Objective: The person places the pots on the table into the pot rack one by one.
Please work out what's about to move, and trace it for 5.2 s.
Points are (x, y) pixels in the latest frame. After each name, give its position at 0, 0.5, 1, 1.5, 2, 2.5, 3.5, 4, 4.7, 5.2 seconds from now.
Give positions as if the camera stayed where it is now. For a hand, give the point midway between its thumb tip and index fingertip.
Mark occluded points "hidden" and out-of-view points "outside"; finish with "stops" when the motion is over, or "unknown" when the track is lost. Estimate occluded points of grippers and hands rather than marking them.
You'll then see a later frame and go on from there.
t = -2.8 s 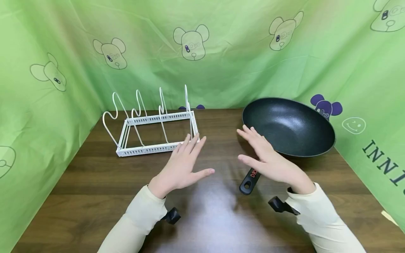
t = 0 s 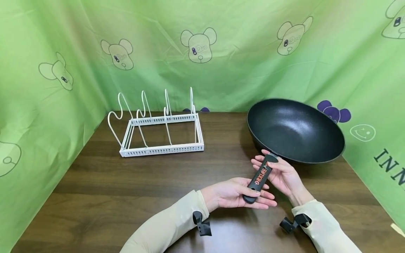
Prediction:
black wok with handle: (295, 132) (303, 113) (296, 103) (284, 96) (280, 94) (280, 86) (275, 82) (254, 73) (240, 63) (230, 60)
left hand: (274, 190) (270, 188) (264, 179) (260, 179) (253, 173) (244, 171) (236, 179) (228, 190) (220, 191) (214, 191)
right hand: (276, 157) (274, 149) (266, 147) (258, 147) (253, 142) (252, 140) (239, 144) (226, 148) (215, 149) (208, 148)

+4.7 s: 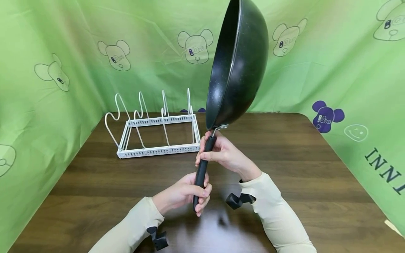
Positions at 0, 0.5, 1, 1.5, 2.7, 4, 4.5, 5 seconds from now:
black wok with handle: (237, 65) (227, 62) (207, 62) (193, 65) (160, 80) (166, 96) (169, 100) (174, 101)
left hand: (218, 190) (212, 191) (205, 192) (199, 192) (186, 198) (186, 195) stops
right hand: (213, 150) (206, 148) (196, 149) (189, 151) (173, 161) (174, 161) stops

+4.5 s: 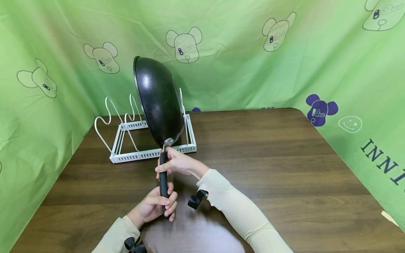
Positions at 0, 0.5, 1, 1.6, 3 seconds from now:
left hand: (180, 198) (182, 197) (183, 197) (184, 196) (185, 188)
right hand: (168, 164) (170, 164) (171, 164) (172, 163) (180, 160)

